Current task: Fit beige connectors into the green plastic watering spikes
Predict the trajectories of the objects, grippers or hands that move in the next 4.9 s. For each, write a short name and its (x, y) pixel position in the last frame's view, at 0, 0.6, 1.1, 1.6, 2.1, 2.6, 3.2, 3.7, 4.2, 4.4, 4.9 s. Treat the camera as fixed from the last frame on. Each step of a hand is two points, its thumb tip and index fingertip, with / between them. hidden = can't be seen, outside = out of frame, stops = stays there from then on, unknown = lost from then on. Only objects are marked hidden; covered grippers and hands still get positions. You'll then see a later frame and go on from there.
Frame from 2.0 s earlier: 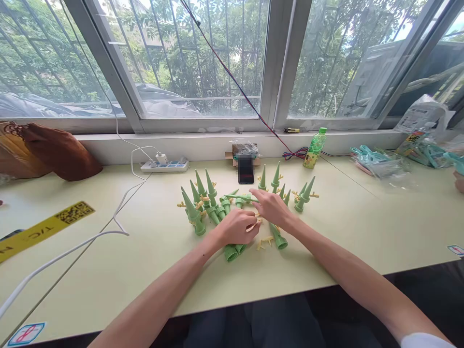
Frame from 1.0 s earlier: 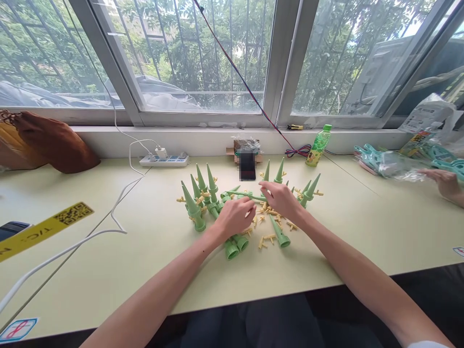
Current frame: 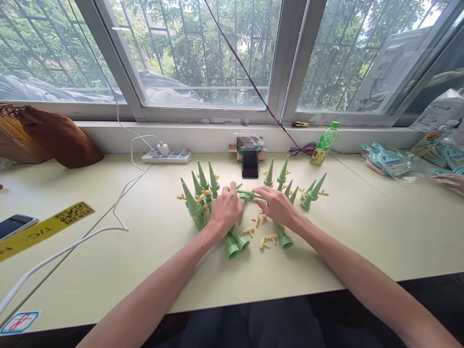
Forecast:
green plastic watering spike: (240, 209) (241, 208) (242, 207) (242, 207) (243, 204) (246, 202) (250, 208) (250, 207) (254, 196) (251, 192) (246, 192)
left hand: (238, 196)/(235, 192) (238, 195)/(235, 189) (238, 195)/(236, 194) (236, 194)/(238, 194) (237, 198)/(242, 191) (241, 200)/(245, 202) (246, 202)/(253, 199) (247, 204)/(255, 192) (258, 199)/(261, 193) (256, 193)/(255, 195) (255, 188)/(246, 199)
right hand: (256, 200)/(251, 194) (255, 203)/(251, 200) (255, 204)/(251, 196) (250, 205)/(242, 196) (251, 203)/(244, 197) (251, 205)/(243, 195) (254, 202)/(249, 196) (259, 197)/(251, 191) (259, 193)/(254, 188) (258, 194)/(253, 188) (264, 198)/(262, 204)

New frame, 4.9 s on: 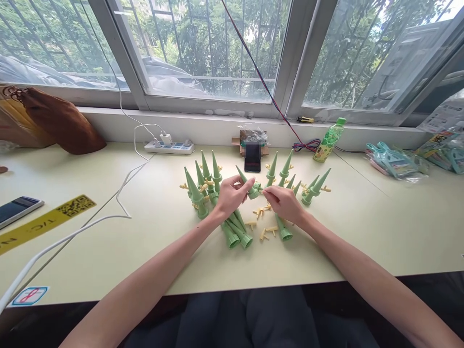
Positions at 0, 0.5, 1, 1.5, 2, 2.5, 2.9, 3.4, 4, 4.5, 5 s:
green plastic watering spike: (248, 184) (250, 189) (255, 194) (253, 197) (252, 199) (253, 199) (253, 199) (253, 199) (252, 193) stops
beige valve connector: hidden hidden hidden hidden (258, 209) (260, 207) (260, 205) (260, 202) (261, 192) stops
left hand: (257, 180)/(247, 191) (257, 180)/(255, 188) (260, 187)/(258, 194) (261, 192)/(257, 195) (258, 190)/(253, 200) (260, 194)/(254, 201) (259, 192)/(254, 201) (259, 193)/(254, 201) (260, 185)/(250, 198) stops
right hand: (265, 192)/(263, 197) (263, 194)/(263, 200) (263, 196)/(261, 198) (263, 199)/(259, 195) (257, 208)/(264, 208) (256, 215)/(264, 211) (259, 210)/(265, 209) (259, 205)/(263, 208) (263, 194)/(266, 196) stops

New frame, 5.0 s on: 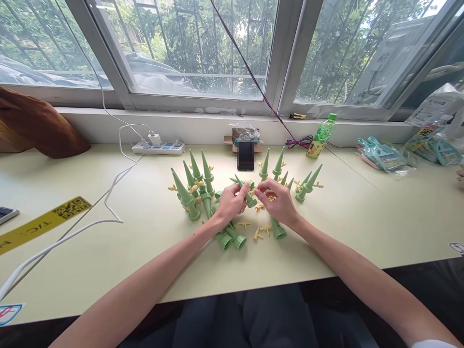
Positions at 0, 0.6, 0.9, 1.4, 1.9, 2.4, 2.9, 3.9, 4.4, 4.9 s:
right hand: (256, 191)/(258, 193) (257, 191)/(256, 191) (255, 195)/(249, 190) (254, 199)/(247, 196) (254, 201)/(247, 200) (253, 199)/(248, 201) (253, 196)/(251, 203) (253, 195)/(250, 193) stops

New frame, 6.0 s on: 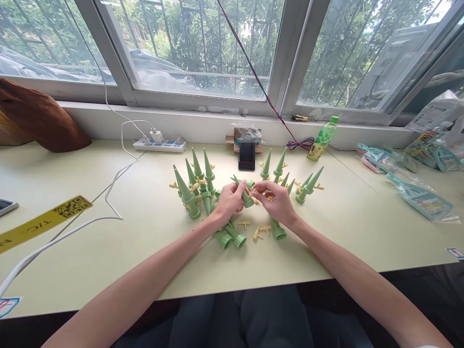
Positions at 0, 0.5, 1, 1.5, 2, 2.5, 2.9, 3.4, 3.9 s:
green plastic watering spike: (245, 195) (245, 196) (244, 195) (245, 192) (251, 182) (251, 184) (251, 185) stops
left hand: (248, 179)/(249, 194) (251, 182)/(249, 195) (250, 182)/(249, 194) (252, 183)/(250, 193) (258, 191)/(256, 189) (258, 194)/(257, 190) (258, 194)/(257, 191) (261, 199)/(256, 193) (263, 199)/(257, 190)
right hand: (253, 193)/(253, 190) (252, 195)/(250, 192) (251, 195)/(250, 195) (254, 192)/(252, 195) (258, 187)/(258, 191) (258, 187)/(261, 197) (258, 187)/(265, 199) (257, 188)/(262, 202) (255, 189)/(267, 204)

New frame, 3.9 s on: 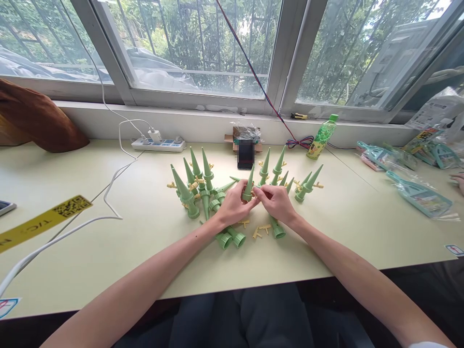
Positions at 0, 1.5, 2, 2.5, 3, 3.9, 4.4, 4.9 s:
left hand: (262, 198)/(256, 189) (258, 199)/(253, 195) (257, 197)/(251, 193) (256, 199)/(252, 194) (257, 199)/(251, 195) (255, 198)/(251, 195) stops
right hand: (255, 188)/(266, 203) (253, 192)/(259, 205) (254, 192)/(255, 201) (254, 193)/(258, 204) (254, 195)/(259, 205) (253, 194)/(258, 204) (256, 188)/(258, 197) (256, 188)/(259, 197)

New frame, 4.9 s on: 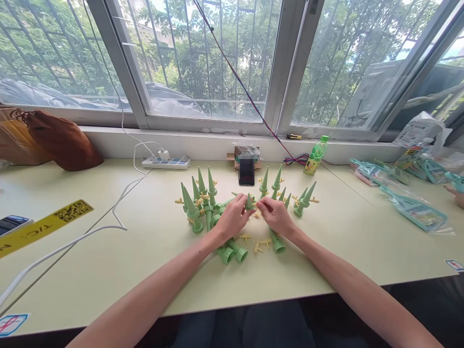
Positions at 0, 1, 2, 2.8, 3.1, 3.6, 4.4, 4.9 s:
left hand: (255, 210)/(254, 206) (247, 205)/(255, 191) (255, 204)/(253, 195) (254, 201)/(252, 192) (243, 191)/(248, 207) (258, 212)/(250, 224) (256, 207)/(250, 223) (251, 193)/(251, 214)

